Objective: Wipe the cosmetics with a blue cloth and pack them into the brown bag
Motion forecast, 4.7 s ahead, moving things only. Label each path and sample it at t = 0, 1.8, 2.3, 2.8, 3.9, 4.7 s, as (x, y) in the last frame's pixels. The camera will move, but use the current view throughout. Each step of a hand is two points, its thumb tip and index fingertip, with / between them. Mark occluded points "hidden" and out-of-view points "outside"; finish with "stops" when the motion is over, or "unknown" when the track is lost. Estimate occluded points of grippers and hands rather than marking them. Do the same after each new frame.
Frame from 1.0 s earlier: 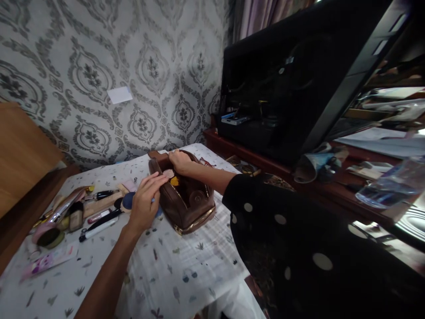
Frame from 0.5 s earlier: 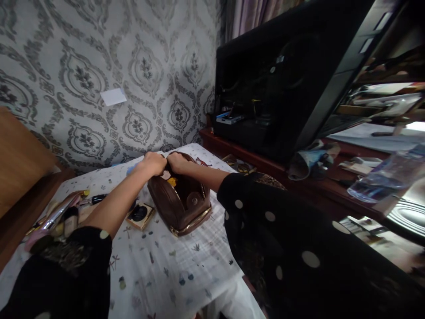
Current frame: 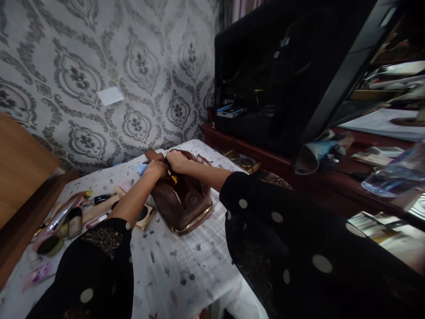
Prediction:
blue cloth: (142, 169) (137, 173) (142, 172) (143, 172) (143, 188) (135, 233)
left hand: (170, 175)/(168, 170) (166, 175)/(165, 174) (169, 178)/(168, 172) (169, 177)/(167, 171) (144, 181)/(147, 179) (138, 223)/(141, 220)
right hand: (173, 164)/(168, 162) (170, 168)/(167, 163) (170, 165)/(168, 163) (171, 168)/(168, 164) (181, 240)/(182, 246) (153, 273)/(146, 255)

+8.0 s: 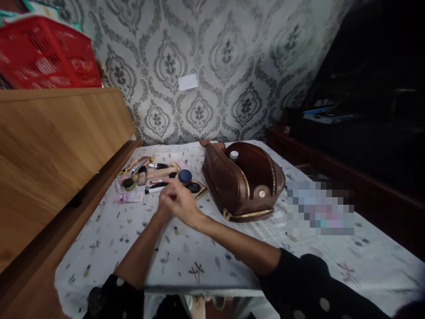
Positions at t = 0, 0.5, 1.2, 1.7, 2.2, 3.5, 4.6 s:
blue cloth: hidden hidden (144, 176) (149, 184) (169, 198) (175, 212) (182, 204)
dark perfume bottle with silver cap: (173, 175) (173, 175) (173, 175) (173, 175) (176, 194) (190, 191) (188, 190)
left hand: (179, 187)/(182, 187) (156, 167)/(156, 161) (156, 164)/(155, 162) (167, 170)/(166, 171) (169, 172)/(176, 180) (181, 204)/(182, 199) (187, 198)/(185, 185)
right hand: (163, 197)/(159, 180) (187, 192)/(184, 184) (187, 191)/(184, 184) (178, 197)/(178, 181) (174, 205)/(175, 194) (192, 182)/(191, 176) (188, 184)/(194, 183)

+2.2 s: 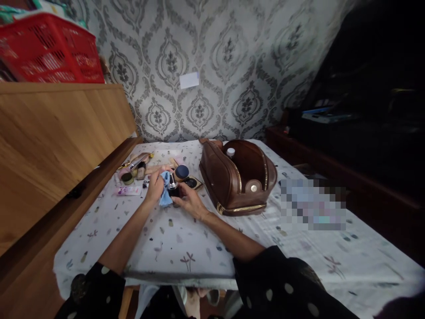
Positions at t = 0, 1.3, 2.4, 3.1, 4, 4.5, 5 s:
blue cloth: (165, 190) (171, 204) (178, 197) (171, 192) (177, 199) (179, 200) (180, 202)
dark perfume bottle with silver cap: (173, 188) (185, 187) (184, 185) (183, 185) (187, 185) (193, 185) (195, 183)
left hand: (165, 165)/(173, 174) (176, 197)/(178, 192) (182, 192)/(182, 179) (173, 190)/(173, 177) (185, 194)/(180, 185) (186, 194)/(180, 185) (188, 193)/(181, 180)
right hand: (170, 197)/(171, 187) (187, 176)/(188, 170) (183, 177)/(189, 177) (184, 176)/(185, 175) (182, 180)/(184, 180) (185, 174)/(191, 178) (180, 178)/(190, 178)

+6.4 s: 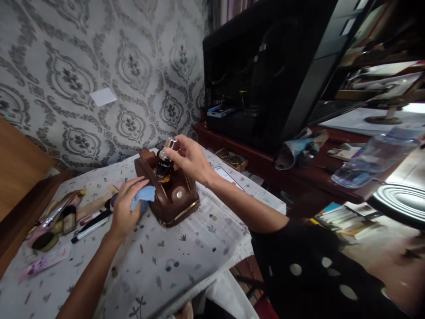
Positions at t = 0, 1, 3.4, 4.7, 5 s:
blue cloth: (144, 195) (148, 198) (147, 198) (145, 197) (129, 175)
left hand: (140, 194)/(147, 182) (146, 199)/(151, 186) (146, 201)/(152, 185) (144, 199)/(152, 186) (132, 176)/(135, 168)
right hand: (162, 147)/(171, 151) (161, 159)/(162, 156) (162, 160)/(158, 159) unknown

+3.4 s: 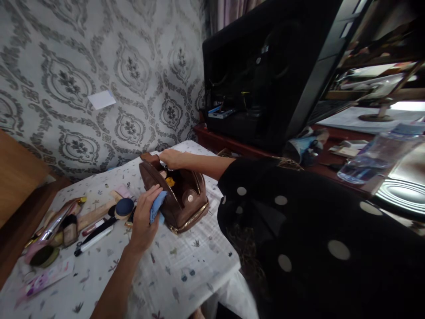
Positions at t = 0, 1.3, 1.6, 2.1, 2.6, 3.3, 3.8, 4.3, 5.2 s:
blue cloth: (157, 205) (155, 204) (138, 181) (170, 158) (151, 165) (141, 191) hidden hidden hidden
dark perfume bottle with silver cap: (165, 167) (174, 167) stops
left hand: (156, 207)/(162, 190) (154, 206)/(162, 191) (142, 182)/(144, 173) (171, 160)/(175, 154) (156, 162)/(154, 159) (142, 183)/(142, 181) (156, 167)/(171, 157) (168, 167)/(175, 165) (163, 166)/(171, 160)

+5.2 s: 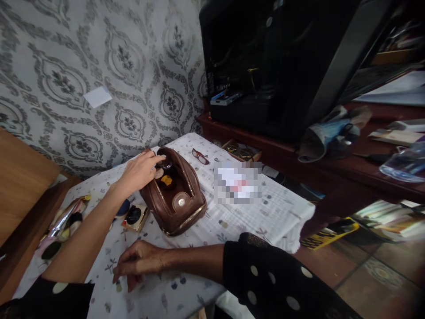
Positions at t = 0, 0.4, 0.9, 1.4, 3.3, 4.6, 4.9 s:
blue cloth: hidden hidden (137, 173) (114, 221) (113, 244) hidden (102, 250)
gold compact with round black top: (135, 216) (135, 216) (135, 216) (135, 216) (133, 229) (129, 250) (126, 252)
left hand: (153, 166)/(164, 158) (153, 166)/(166, 158) (137, 171)/(149, 160) (119, 214)/(122, 211) (123, 231)/(125, 227) (117, 230)/(122, 239) (104, 240)/(110, 238)
right hand: (112, 279)/(113, 285) (112, 277)/(114, 285) (112, 274)/(114, 284) (121, 254)/(128, 263) (128, 247)/(130, 218) (129, 263)/(122, 242) (132, 266)/(117, 242)

